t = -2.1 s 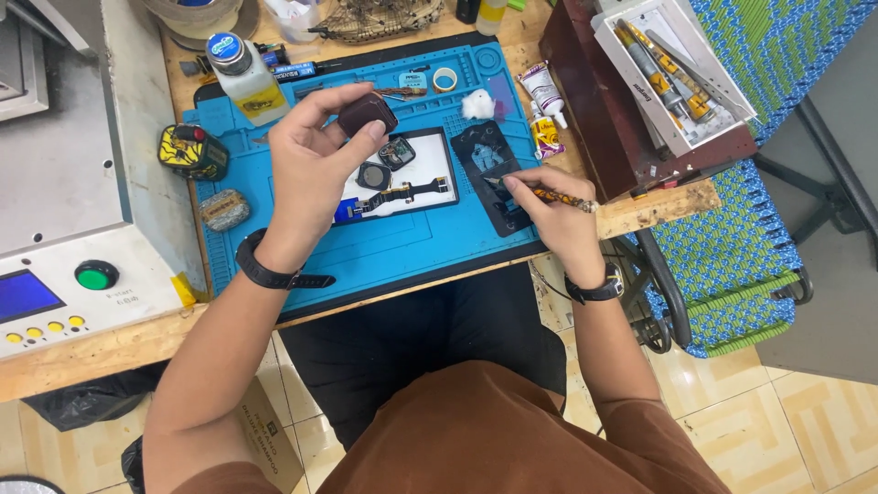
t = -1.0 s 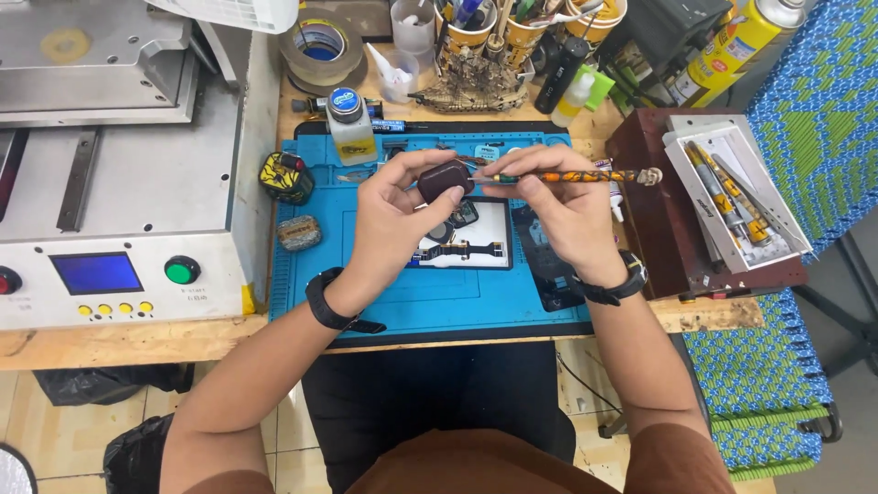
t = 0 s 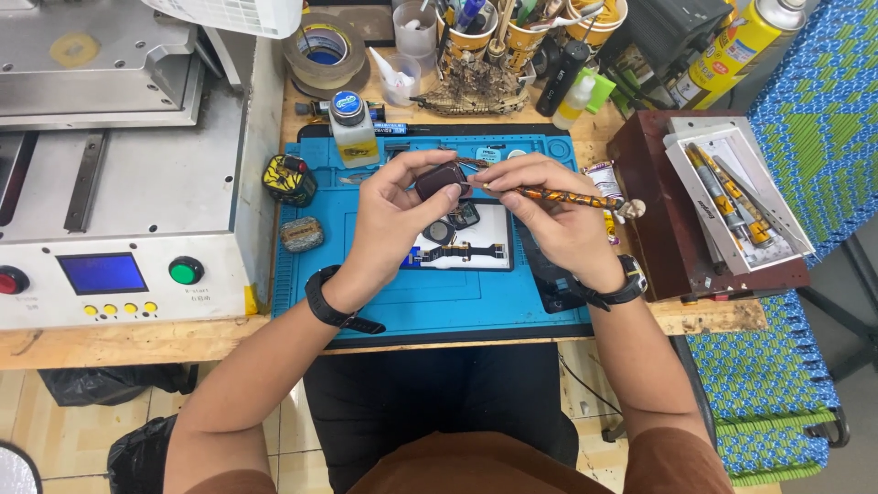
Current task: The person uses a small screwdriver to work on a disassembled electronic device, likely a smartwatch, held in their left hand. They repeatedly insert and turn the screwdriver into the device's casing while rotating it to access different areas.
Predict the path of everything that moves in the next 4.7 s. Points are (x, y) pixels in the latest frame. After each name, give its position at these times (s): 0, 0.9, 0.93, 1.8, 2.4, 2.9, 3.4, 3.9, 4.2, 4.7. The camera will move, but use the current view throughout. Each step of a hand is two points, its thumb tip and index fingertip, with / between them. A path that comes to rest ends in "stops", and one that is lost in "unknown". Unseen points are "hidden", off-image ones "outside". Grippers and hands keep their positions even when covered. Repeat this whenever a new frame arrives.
orange and black patterned precision tool: (557, 196) (556, 198) (556, 198) (572, 184) (522, 193) (520, 193) (520, 192) (517, 191) stops
left hand: (458, 187)/(452, 147) (459, 189)/(452, 147) (459, 189)/(452, 147) (458, 188)/(452, 147) (462, 198)/(454, 160) stops
right hand: (502, 190)/(493, 186) (501, 191)/(491, 188) (501, 190)/(491, 188) (549, 167)/(513, 130) (477, 198)/(482, 168) (477, 197)/(482, 168) (477, 198)/(480, 167) (474, 198)/(478, 167) stops

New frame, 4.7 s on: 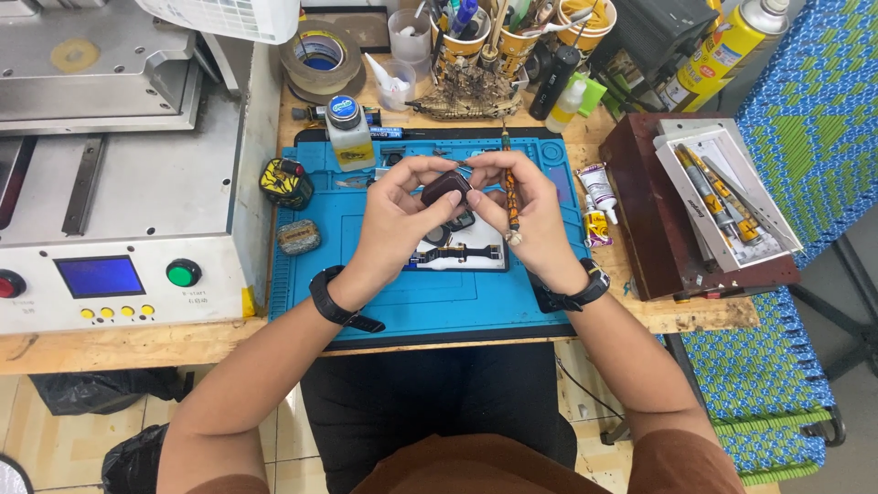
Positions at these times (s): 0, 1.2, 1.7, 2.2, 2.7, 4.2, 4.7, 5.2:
dark smartwatch body: (446, 189) (443, 189) (443, 188) (442, 188) (443, 188) (427, 184) (436, 201) (448, 213)
orange and black patterned precision tool: (509, 184) (508, 184) (509, 185) (509, 185) (509, 185) (541, 211) (320, 341) (321, 297)
left hand: (457, 194)/(454, 162) (457, 191)/(450, 160) (459, 193)/(451, 161) (459, 194)/(452, 160) (459, 194)/(451, 160) (446, 182)/(434, 150) (452, 201)/(452, 172) (466, 215)/(469, 190)
right hand: (470, 191)/(473, 160) (469, 194)/(471, 160) (469, 194)/(469, 161) (469, 193)/(470, 161) (470, 194)/(470, 161) (521, 177)/(503, 141) (298, 364)/(312, 339) (317, 302)/(325, 299)

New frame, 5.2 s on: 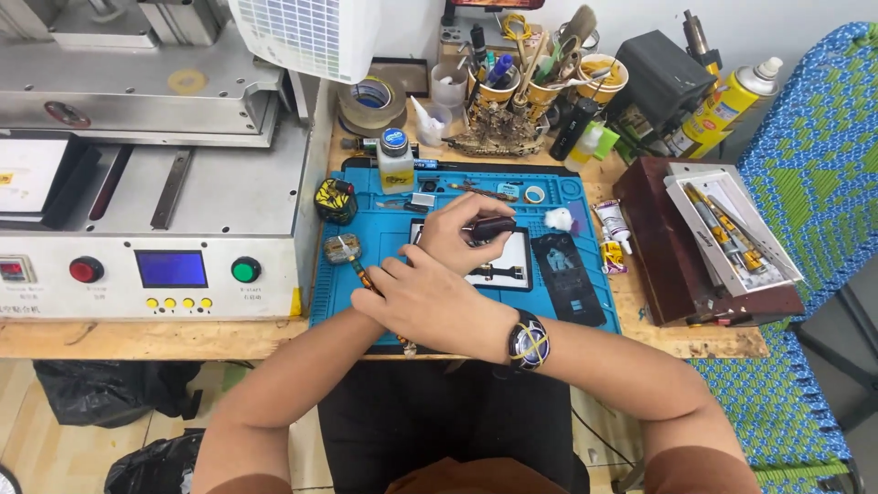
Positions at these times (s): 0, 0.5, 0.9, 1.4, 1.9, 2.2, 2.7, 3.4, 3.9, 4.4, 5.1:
dark smartwatch body: (491, 228) (496, 236) (499, 241) (494, 221) (484, 200) (480, 194) (469, 191) (357, 202) (479, 146) (468, 179) (479, 188)
orange and black patterned precision tool: (376, 295) (388, 284) (401, 279) (597, 180) (554, 205) (552, 203) (544, 208) (570, 211) (582, 193) (569, 192) (557, 199)
left hand: (507, 231)/(511, 208) (513, 242)/(518, 217) (516, 243)/(523, 219) (507, 225)/(508, 197) (498, 204)/(494, 180) (493, 195)/(487, 174) (479, 187)/(474, 163) (347, 221)/(351, 160) (490, 146)/(482, 117) (481, 178)/(472, 154) (493, 188)/(487, 162)
right hand: (372, 299)/(379, 297) (388, 282)/(386, 281) (387, 297)/(392, 280) (543, 190)/(570, 190) (522, 197)/(540, 212) (518, 198)/(538, 210) (510, 200)/(528, 214) (542, 196)/(554, 209) (554, 180)/(565, 199) (535, 184)/(552, 200) (527, 190)/(541, 204)

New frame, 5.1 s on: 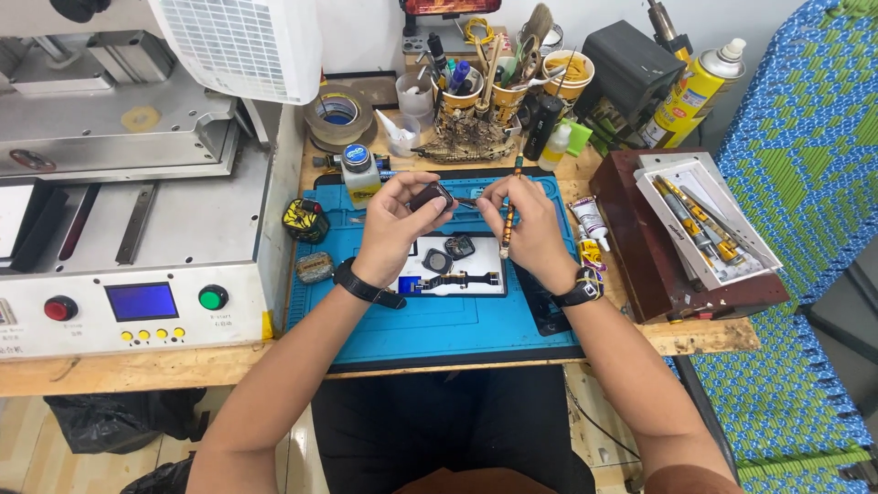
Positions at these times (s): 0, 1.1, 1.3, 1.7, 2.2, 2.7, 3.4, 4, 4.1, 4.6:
orange and black patterned precision tool: (510, 206) (509, 205) (509, 207) (508, 206) (507, 208) (506, 208) (559, 200) (593, 294) (590, 296) (581, 296)
left hand: (444, 200)/(438, 174) (444, 201)/(438, 175) (444, 201)/(438, 175) (445, 203)/(439, 176) (448, 204)/(441, 177) (445, 203)/(439, 177) (444, 203)/(441, 182) (449, 206)/(444, 187) (449, 205)/(444, 186) (455, 208)/(452, 189)
right hand: (480, 198)/(496, 212) (477, 202)/(494, 214) (477, 201)/(493, 213) (475, 203)/(493, 214) (474, 205)/(492, 216) (474, 205)/(492, 215) (567, 188)/(533, 164) (559, 274)/(558, 279) (559, 275)/(559, 282) (550, 279)/(550, 283)

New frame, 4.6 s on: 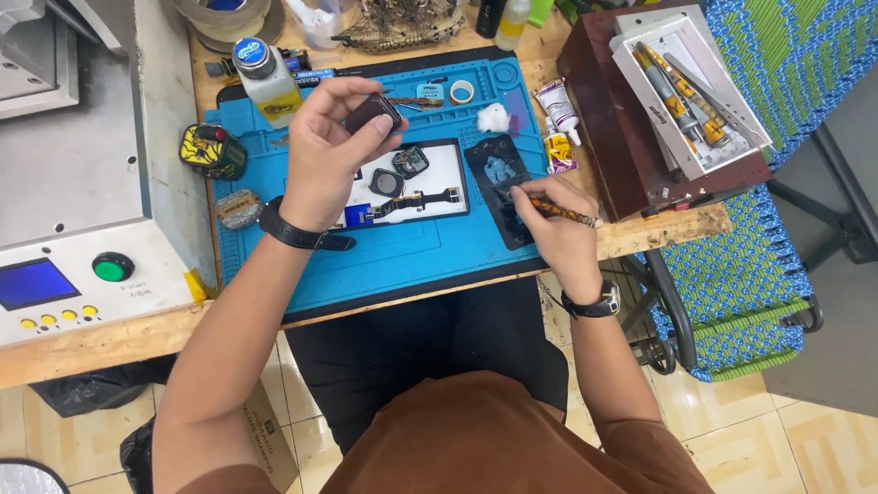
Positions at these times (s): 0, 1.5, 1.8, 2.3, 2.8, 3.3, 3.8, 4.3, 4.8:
orange and black patterned precision tool: (551, 207) (514, 117) (508, 123) (506, 125) (507, 126) (505, 123) (540, 87) (560, 199) (549, 197)
left hand: (387, 118)/(378, 92) (396, 148)/(381, 84) (395, 150)/(378, 84) (395, 150)/(381, 84) (396, 149)/(380, 83) (394, 146)/(381, 82) (387, 129)/(370, 71) (405, 129)/(396, 84) (404, 127)/(394, 83)
right hand: (515, 191)/(515, 196) (453, 137)/(441, 135) (451, 139)/(438, 136) (445, 141)/(433, 134) (444, 139)/(433, 135) (441, 135)/(431, 131) (471, 82)/(471, 78) (522, 184)/(519, 179) (512, 187)/(509, 181)

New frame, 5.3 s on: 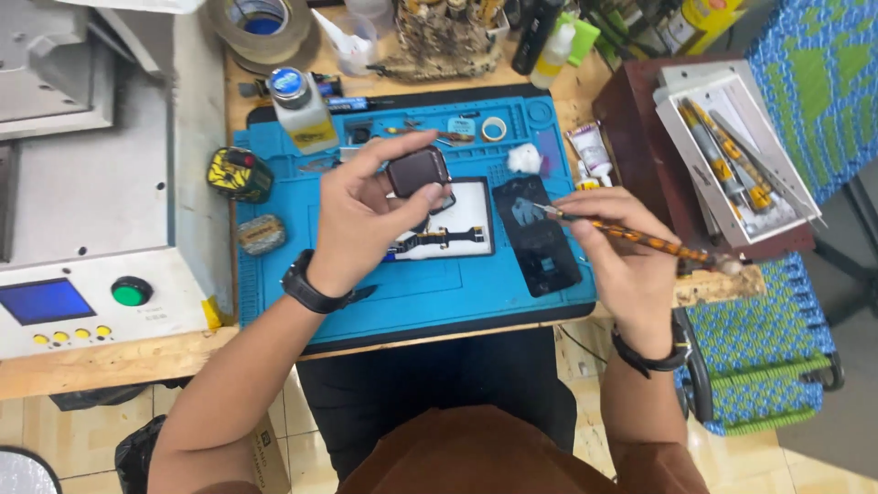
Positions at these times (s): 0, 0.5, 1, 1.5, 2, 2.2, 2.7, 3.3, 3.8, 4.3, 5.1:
dark smartwatch body: (417, 173) (403, 184) (406, 186) (407, 188) (408, 188) (407, 186) (415, 182) (426, 190) stops
orange and black patterned precision tool: (637, 237) (570, 201) (564, 215) (561, 216) (562, 215) (573, 207) (505, 214) stops
left hand: (439, 191)/(433, 139) (432, 207)/(416, 142) (432, 206)/(418, 150) (433, 207)/(421, 150) (435, 205)/(423, 151) (435, 205)/(419, 154) (430, 188)/(415, 145) (427, 185)/(420, 153) (426, 184)/(425, 156) (429, 188)/(426, 160) (431, 192)/(428, 163)
right hand: (575, 218)/(564, 209) (502, 208)/(485, 198) (493, 218)/(481, 205) (492, 217)/(477, 206) (491, 217)/(477, 204) (509, 205)/(493, 190) (451, 182)/(448, 156) (454, 174)/(450, 155) (451, 176)/(443, 161) stops

